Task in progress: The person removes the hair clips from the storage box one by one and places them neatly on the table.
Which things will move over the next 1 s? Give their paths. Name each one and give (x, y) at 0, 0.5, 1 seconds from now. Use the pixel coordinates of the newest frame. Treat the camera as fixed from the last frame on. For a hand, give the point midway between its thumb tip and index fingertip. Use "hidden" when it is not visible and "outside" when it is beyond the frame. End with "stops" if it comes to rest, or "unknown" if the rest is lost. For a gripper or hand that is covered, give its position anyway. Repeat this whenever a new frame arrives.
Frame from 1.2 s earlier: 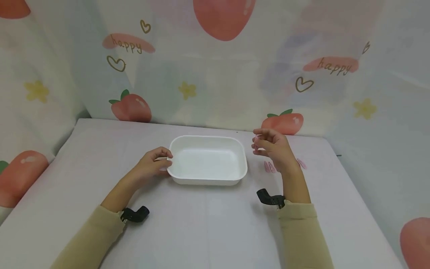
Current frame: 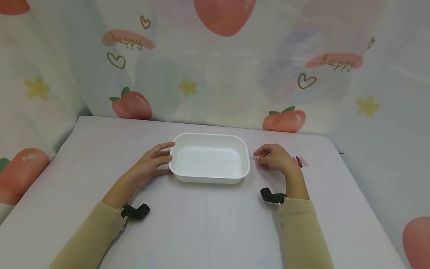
right hand: (264, 158) (268, 157) (276, 150)

